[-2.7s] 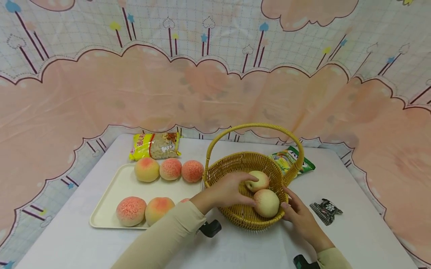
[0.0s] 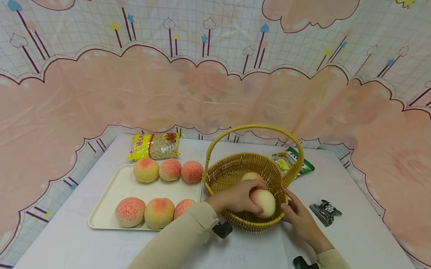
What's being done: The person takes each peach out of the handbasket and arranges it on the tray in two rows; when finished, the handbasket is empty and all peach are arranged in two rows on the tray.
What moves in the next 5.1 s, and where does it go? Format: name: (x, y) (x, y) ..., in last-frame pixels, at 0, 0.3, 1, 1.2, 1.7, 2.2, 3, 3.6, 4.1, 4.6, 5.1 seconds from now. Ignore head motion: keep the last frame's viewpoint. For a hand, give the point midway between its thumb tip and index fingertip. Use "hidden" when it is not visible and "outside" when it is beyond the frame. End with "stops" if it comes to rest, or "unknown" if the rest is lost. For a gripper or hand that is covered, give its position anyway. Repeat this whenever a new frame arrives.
large cream peach with pink speckles: (263, 203) (261, 201) (253, 206) (252, 205) (250, 202) (236, 198) (197, 194) (163, 190) (130, 192) (106, 195) (100, 204)
left hand: (260, 201) (257, 197) (254, 200) (254, 202) (249, 200) (235, 195) (194, 191) (161, 188) (125, 188) (103, 191) (96, 199)

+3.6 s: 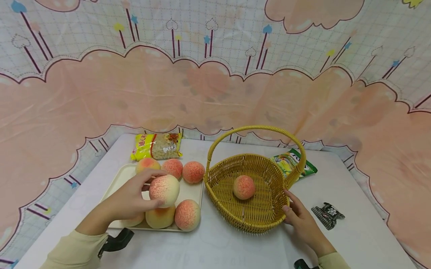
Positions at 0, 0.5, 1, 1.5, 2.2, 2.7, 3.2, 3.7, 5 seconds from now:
large cream peach with pink speckles: (164, 191) (131, 192) (108, 194) (102, 203) (101, 209) stops
left hand: (162, 188) (127, 187) (105, 190) (98, 198) (97, 204) (98, 206) (97, 202) (114, 189) (227, 187)

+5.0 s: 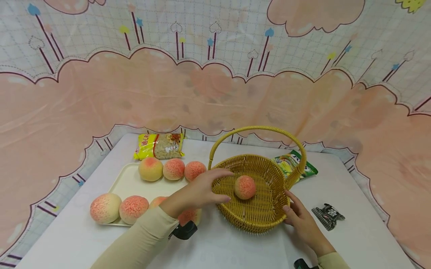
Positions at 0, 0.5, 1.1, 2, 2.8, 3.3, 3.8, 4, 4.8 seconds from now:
small red-pink peach: (245, 188) (245, 188) (245, 188) (246, 188) (247, 188) (248, 188) (239, 192) (230, 191) (180, 189)
left hand: (228, 186) (240, 180) (245, 181) (247, 183) (248, 185) (248, 185) (237, 188) (230, 188) (180, 186)

